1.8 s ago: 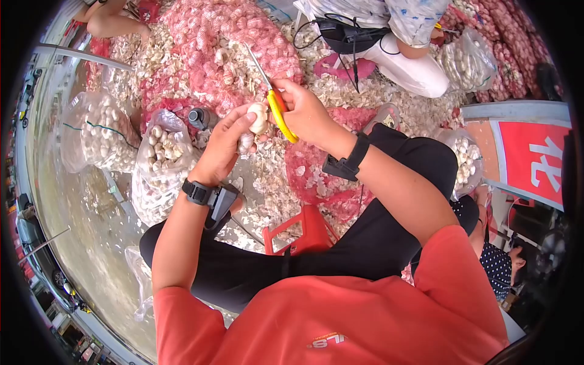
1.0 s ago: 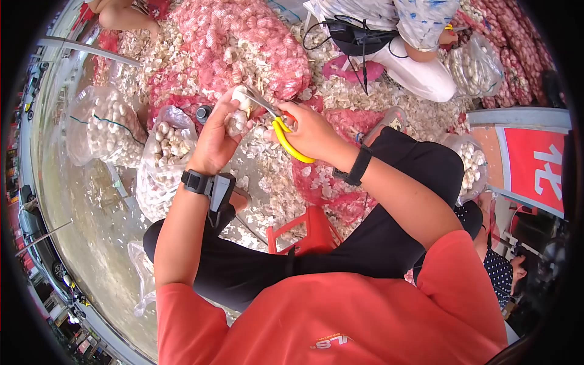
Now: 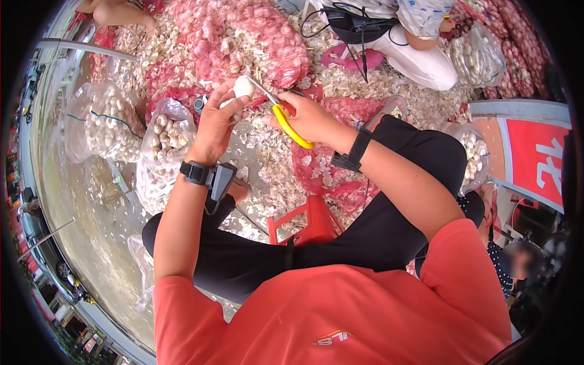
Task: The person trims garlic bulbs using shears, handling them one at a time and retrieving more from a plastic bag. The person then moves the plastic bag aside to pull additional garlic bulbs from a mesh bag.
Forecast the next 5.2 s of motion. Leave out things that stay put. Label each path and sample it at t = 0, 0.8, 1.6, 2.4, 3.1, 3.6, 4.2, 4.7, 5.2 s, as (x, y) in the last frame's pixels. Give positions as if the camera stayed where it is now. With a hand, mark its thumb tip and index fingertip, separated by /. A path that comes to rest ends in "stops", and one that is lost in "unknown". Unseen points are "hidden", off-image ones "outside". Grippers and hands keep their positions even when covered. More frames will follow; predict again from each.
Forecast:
yellow-handled shears: (278, 106) (283, 96) (288, 87) (275, 116) (273, 120) (283, 102) (277, 112) stops
white garlic bulb: (244, 88) (231, 88) hidden hidden hidden hidden hidden hidden hidden
small white garlic bulb: (234, 111) (223, 113) hidden (232, 92) (241, 102) (243, 99) (236, 90) (234, 96) (228, 90)
left hand: (240, 95)/(238, 82) (223, 87)/(230, 79) (159, 130)/(154, 135) (217, 85)/(233, 85) (232, 96)/(241, 95) (246, 108)/(242, 91) (246, 100)/(237, 82) (239, 103)/(231, 88) (227, 93)/(229, 80)
right hand: (266, 119)/(277, 104) (272, 109)/(282, 85) (280, 97)/(287, 78) (261, 132)/(267, 114) (261, 130)/(272, 124) (270, 114)/(283, 104) (270, 127)/(278, 96) (274, 123)/(281, 107) (270, 124)/(274, 105)

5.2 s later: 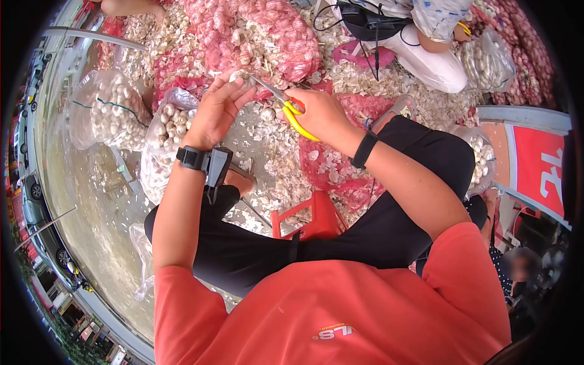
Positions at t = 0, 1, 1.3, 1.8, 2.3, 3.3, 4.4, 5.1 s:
yellow-handled shears: (288, 104) (287, 100) (286, 104) (286, 104) (290, 95) (313, 62) (327, 52) (326, 51)
small white garlic bulb: (239, 79) (241, 73) (244, 76) (242, 77) (168, 78) hidden hidden hidden
left hand: (238, 82)/(240, 69) (243, 80)/(242, 66) (251, 85)/(242, 67) (253, 86)/(241, 69) (167, 65)/(169, 56) (187, 78)/(186, 79) (251, 36)/(233, 28) (246, 38)/(243, 29)
right hand: (281, 116)/(286, 97) (277, 113)/(287, 86) (277, 116)/(287, 90) (275, 119)/(286, 94) (280, 108)/(289, 83) (302, 73)/(314, 51) (322, 64)/(329, 38) (323, 62)/(329, 45)

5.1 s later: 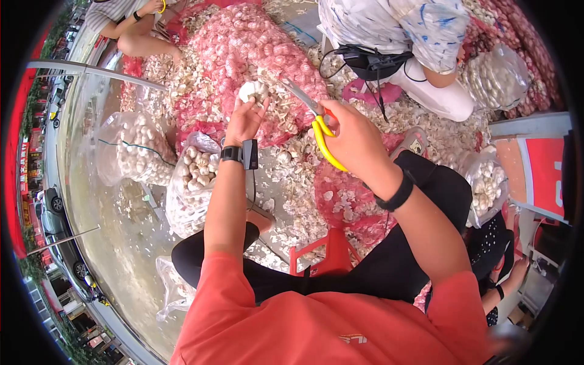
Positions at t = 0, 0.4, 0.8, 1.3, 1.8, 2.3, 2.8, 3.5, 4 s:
yellow-handled shears: (319, 117) (312, 144) (299, 165) (294, 169) (309, 155) (303, 148) (306, 143) (301, 150) (292, 169)
large white garlic bulb: (253, 93) (249, 138) (247, 151) (264, 158) (281, 166) (286, 165) (278, 156) (275, 167) (268, 156)
left hand: (252, 97)/(250, 86) (242, 141)/(242, 116) (257, 166)/(237, 121) (274, 165)/(269, 149) (287, 181)/(280, 157) (276, 157)/(286, 152) (261, 146)/(280, 144) (266, 152)/(285, 160) (256, 144)/(276, 148)
right hand: (316, 128)/(322, 109) (309, 153)/(315, 124) (289, 188)/(294, 155) (293, 180)/(295, 158) (300, 169)/(309, 163) (289, 168)/(290, 144) (300, 156)/(305, 136) (295, 164)/(295, 144) (286, 186)/(295, 155)

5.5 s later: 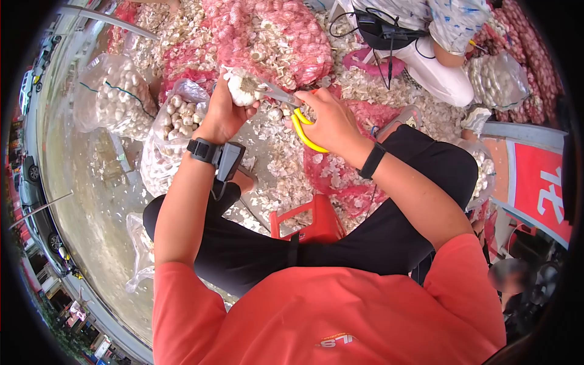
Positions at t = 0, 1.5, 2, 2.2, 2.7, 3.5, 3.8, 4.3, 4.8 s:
yellow-handled shears: (297, 109) (298, 114) (302, 110) (302, 111) (301, 110) (326, 84) (319, 109) (332, 89) (339, 94)
large white garlic bulb: (245, 89) (265, 93) (262, 89) (268, 94) (257, 92) hidden hidden hidden hidden
left hand: (226, 71)/(251, 78) (251, 78)/(270, 80) (249, 76)/(267, 76) (254, 81)/(271, 81) (246, 74)/(257, 76) (189, 136)/(178, 133) (214, 57)/(211, 58) (266, 54)/(258, 51) (257, 56)/(254, 61)
right hand: (296, 118)/(299, 99) (292, 127)/(301, 113) (293, 123)/(305, 101) (296, 120)/(305, 104) (297, 121)/(303, 106) (321, 92)/(327, 77) (327, 114)/(328, 103) (342, 98)/(342, 89) (349, 103)/(348, 98)

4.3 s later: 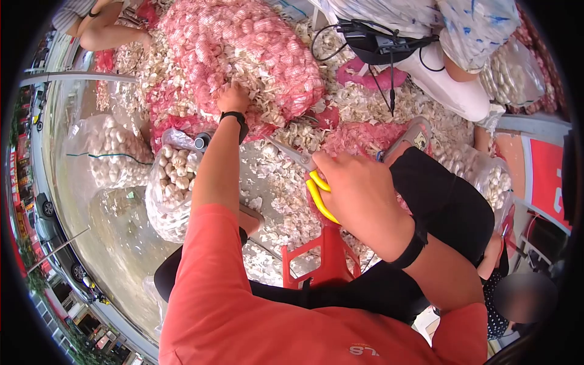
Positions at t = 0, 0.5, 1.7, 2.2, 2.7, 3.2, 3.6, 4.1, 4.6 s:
yellow-handled shears: (314, 172) (322, 178) (284, 192) (287, 186) stops
white garlic bulb: hidden (224, 108) (245, 169) (243, 162) (242, 169) (228, 170) (223, 170) stops
left hand: (246, 90)/(237, 87) (231, 104)/(230, 108) (243, 170)/(241, 157) (244, 177)/(234, 150) (250, 186)/(236, 154) (240, 185)/(221, 155) (238, 182)/(216, 152) (233, 182)/(219, 148) (233, 182)/(222, 150)
right hand: (327, 182)/(326, 169) (335, 189)/(335, 180) (271, 209)/(285, 194) (268, 211)/(284, 183) (269, 208)/(282, 178) (275, 209)/(283, 182) (274, 210)/(279, 170) (277, 205)/(285, 169) (278, 201)/(280, 169)

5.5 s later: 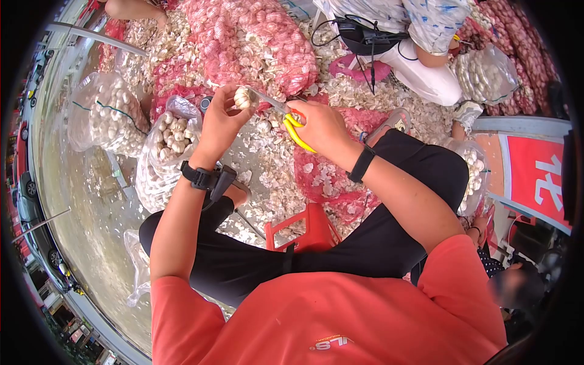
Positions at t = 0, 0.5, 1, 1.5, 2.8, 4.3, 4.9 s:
yellow-handled shears: (288, 115) (290, 109) (292, 110) (289, 105) (292, 98) (305, 92) (352, 52)
open clear plastic bag of garlic: (168, 151) (168, 151) (168, 151) (168, 151) (183, 153) (181, 146) (178, 154)
left hand: (254, 108)/(239, 87) (254, 111)/(238, 80) (247, 100)/(244, 84) (229, 89)/(244, 86) (175, 120)/(175, 118) (176, 128)/(174, 128) (249, 139)/(248, 135)
right hand: (286, 126)/(291, 108) (286, 123)/(292, 104) (287, 121)/(293, 97) (282, 121)/(293, 99) (289, 106)/(295, 88) (303, 102)/(307, 86) (349, 57)/(353, 45)

